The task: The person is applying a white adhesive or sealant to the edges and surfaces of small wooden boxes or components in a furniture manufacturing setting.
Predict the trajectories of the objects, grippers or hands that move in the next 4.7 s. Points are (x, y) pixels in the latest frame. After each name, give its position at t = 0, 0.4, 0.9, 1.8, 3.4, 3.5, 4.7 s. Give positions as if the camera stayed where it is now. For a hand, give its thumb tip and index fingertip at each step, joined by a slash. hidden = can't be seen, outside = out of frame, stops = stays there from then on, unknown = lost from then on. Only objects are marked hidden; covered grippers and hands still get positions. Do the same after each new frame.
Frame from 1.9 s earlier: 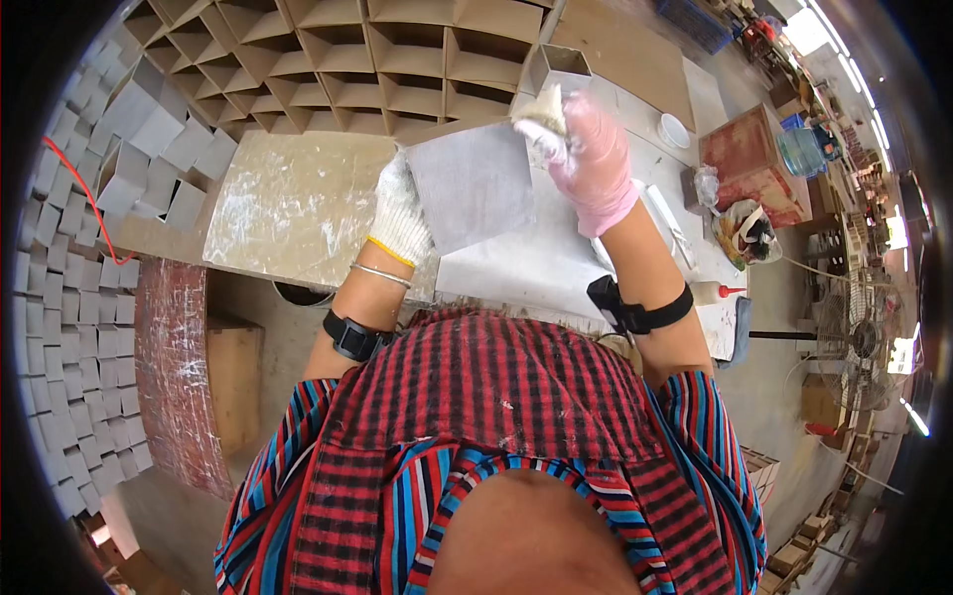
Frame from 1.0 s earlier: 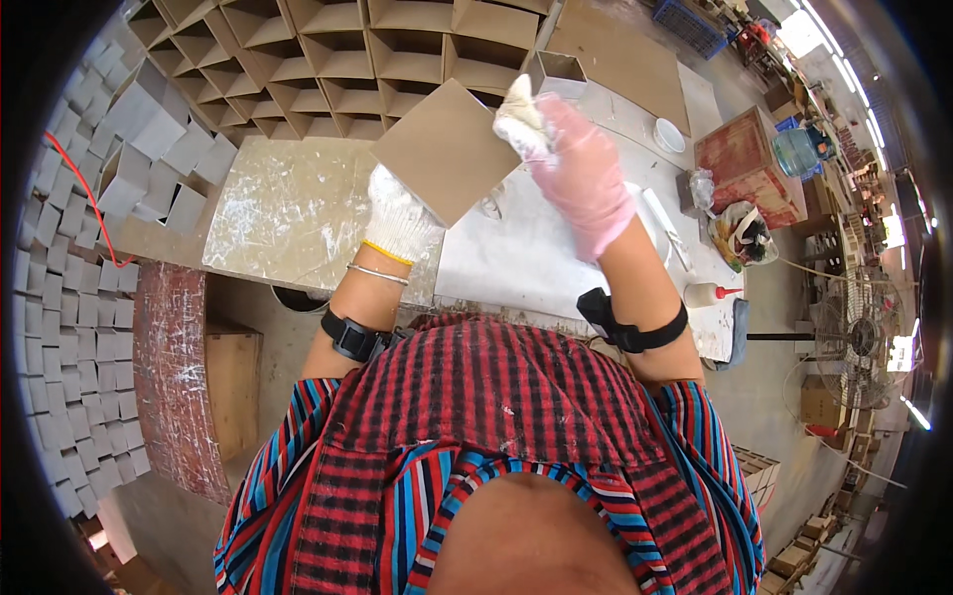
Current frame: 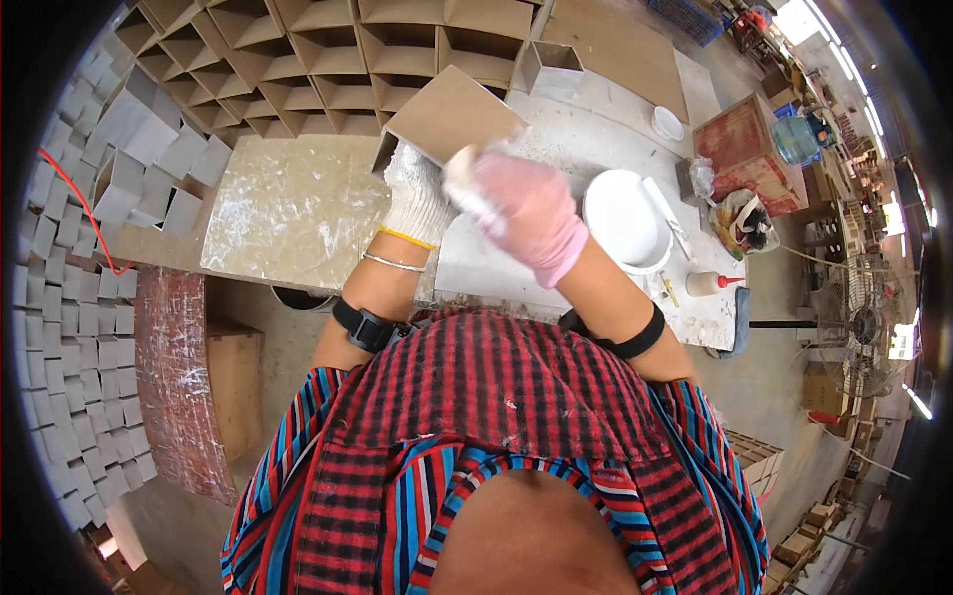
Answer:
white-coated wooden box: (451, 134) (452, 133) (446, 138) (482, 166) (492, 183) stops
paste-soaked wiping cloth: (463, 173) (549, 91) (560, 91) (513, 87) (449, 86) (436, 105) (468, 165)
left hand: (426, 123)/(453, 110) (419, 132)/(438, 110) (409, 118)/(435, 102) (429, 122)/(473, 119) (455, 147)/(472, 138) (453, 148)/(469, 138) (444, 144)/(474, 145)
right hand: (462, 200)/(463, 178) (534, 102)/(545, 93) (543, 106)/(554, 96) (512, 108)/(525, 87) (451, 118)/(449, 95) (445, 140)/(440, 116) (491, 166)/(483, 138)

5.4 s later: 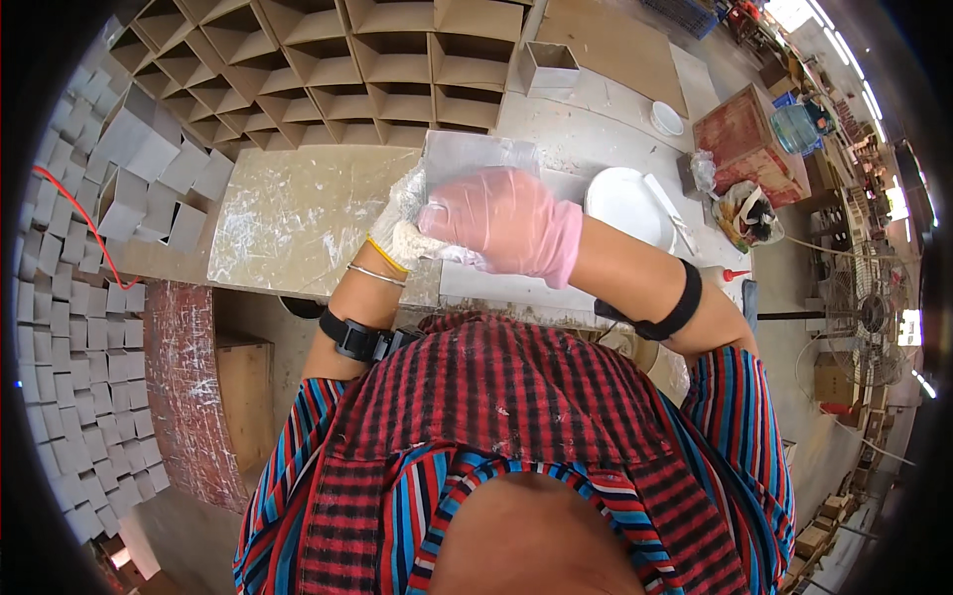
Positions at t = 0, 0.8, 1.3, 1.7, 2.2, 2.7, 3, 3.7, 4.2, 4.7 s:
white-coated wooden box: (479, 189) (473, 195) (484, 204) (488, 213) (476, 208) (495, 203) (460, 178) (450, 150) (446, 144) (456, 158)
paste-soaked wiping cloth: (432, 231) (491, 148) (510, 105) (479, 93) (461, 228) (539, 128) (521, 129) (514, 119) (502, 130) (519, 133)
left hand: (438, 165)/(477, 167) (425, 154)/(460, 155) (437, 163)/(467, 166) (447, 180)/(474, 177) (455, 191)/(468, 183) (449, 182)/(465, 172) (419, 170)/(451, 155) (415, 133)/(449, 120) (408, 127)/(441, 113) (408, 130)/(447, 122)
right hand: (452, 206)/(430, 180) (509, 175)/(495, 148) (512, 130)/(509, 102) (485, 129)/(478, 97) (492, 201)/(474, 181) (543, 111)/(521, 120) (524, 121)/(510, 142) (504, 144)/(519, 136) (494, 148)/(506, 126) (522, 145)/(526, 121)

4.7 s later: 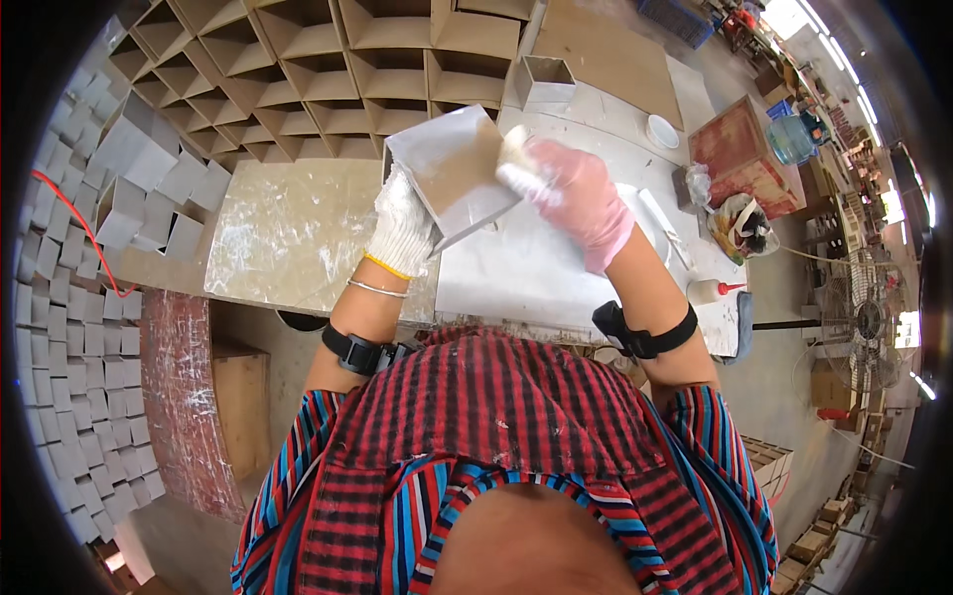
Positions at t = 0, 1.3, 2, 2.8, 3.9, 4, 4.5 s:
white-coated wooden box: (453, 176) (481, 196) (484, 203) (487, 210) (481, 223) stops
paste-soaked wiping cloth: (515, 152) (475, 125) (420, 213) (426, 207) (504, 133) (482, 154) (452, 147)
left hand: (405, 147)/(444, 138) (432, 148)/(458, 150) unknown
right hand: (518, 163)/(522, 139) (478, 148)/(478, 129) (443, 238)/(423, 205) (459, 228)/(436, 197) (518, 157)/(514, 128) (504, 174)/(494, 146) (475, 168)/(468, 144)

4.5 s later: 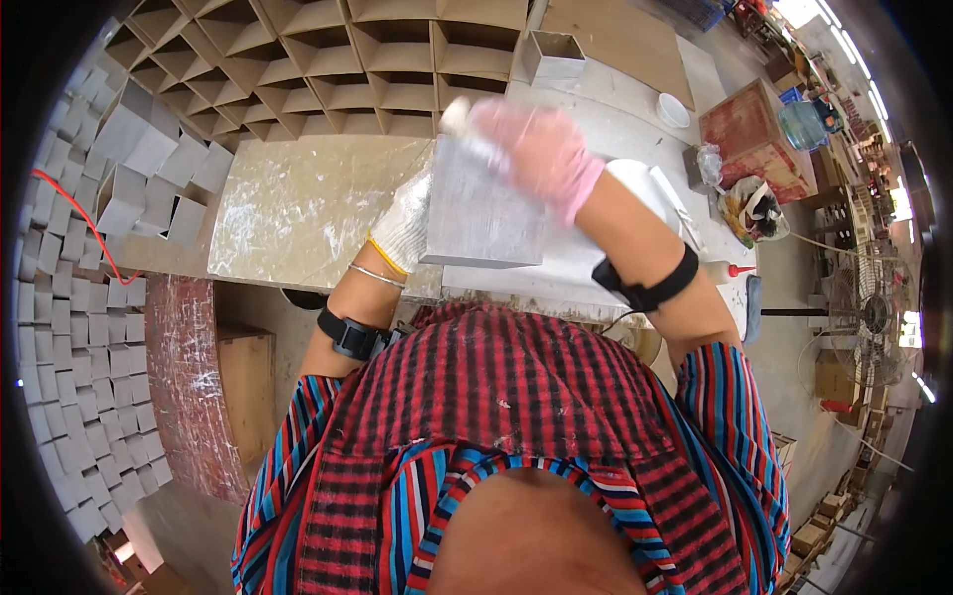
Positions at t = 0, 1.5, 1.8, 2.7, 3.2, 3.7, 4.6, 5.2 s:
white-coated wooden box: (484, 202) (450, 173) (461, 182) (479, 222) (486, 245) (468, 236) (456, 179) (462, 215)
paste-soaked wiping cloth: (459, 119) (515, 226) (588, 169) (484, 166) (419, 159) (493, 133) (541, 163) (531, 159)
left hand: (444, 165)/(475, 161) (402, 139)/(434, 130) (413, 161)/(434, 147) (471, 266)/(487, 206) (460, 290)/(485, 219) (445, 284)/(459, 216) (455, 202)/(460, 165) (381, 192)/(418, 177)
right hand: (483, 141)/(475, 116) (522, 237)/(512, 215) (579, 168)/(574, 159) (499, 185)/(489, 152) (446, 168)/(439, 124) (498, 161)/(508, 122) (547, 127)/(527, 144) (546, 125)/(521, 141)

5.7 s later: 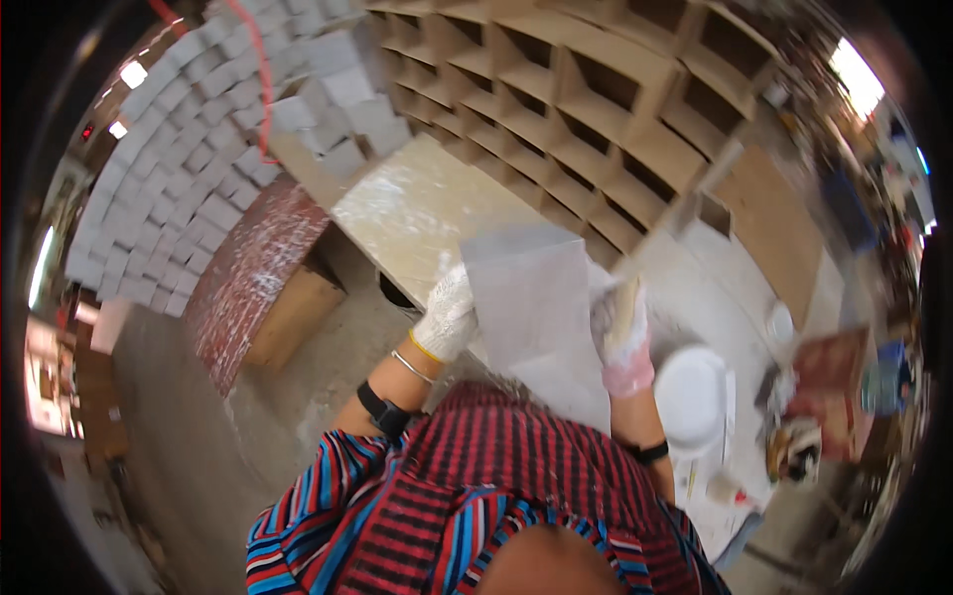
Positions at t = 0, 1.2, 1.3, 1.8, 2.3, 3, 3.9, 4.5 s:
white-coated wooden box: (529, 297) (276, 69) (283, 70) (278, 57) (278, 57) (278, 57) hidden hidden
paste-soaked wiping cloth: (619, 309) (489, 249) (491, 250) (491, 241) (530, 269) hidden (698, 419) (717, 420)
left hand: (491, 294)/(506, 270) (301, 53)/(307, 59) (303, 61)/(312, 57) (298, 33)/(287, 38) (366, 56)/(395, 30) (378, 289)/(508, 262) outside (542, 11)/outside
right hand: (643, 280)/(627, 305) (503, 219)/(497, 227) (506, 221)/(499, 229) (519, 225)/(504, 227) (542, 253)/(530, 259) (621, 308)/(603, 315) (700, 417)/(699, 406) (717, 414)/(721, 409)

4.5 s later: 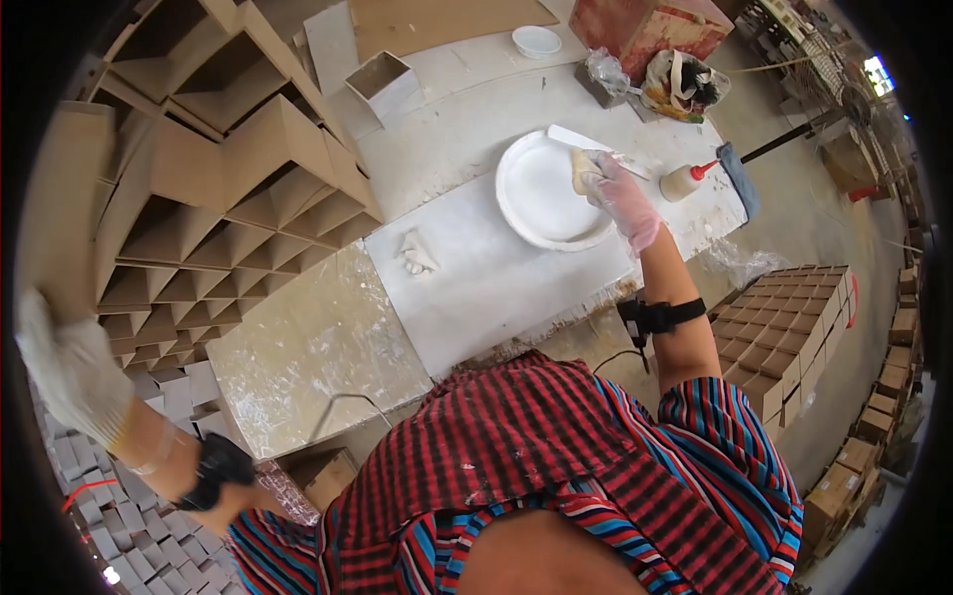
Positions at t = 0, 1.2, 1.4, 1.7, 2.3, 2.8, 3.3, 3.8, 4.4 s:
paste-soaked wiping cloth: (585, 174) (555, 233) (485, 276) (466, 270) (428, 283) (427, 287) (440, 319) (457, 315) (466, 272)
brown wooden box: (63, 208) (461, 296) (454, 297) (451, 299) (451, 296) (452, 292) stops
left hand: (73, 341)/(51, 308) (429, 328)/(430, 312) (415, 320)/(413, 300) (419, 315)/(412, 290) stops
right hand: (578, 173)/(576, 162) (556, 232)/(554, 226) (492, 277)/(495, 260) (462, 275)/(472, 256) (430, 292)/(427, 270) (433, 300)/(431, 271) (453, 324)/(431, 312) (477, 315)/(458, 314) (478, 271)/(474, 264)

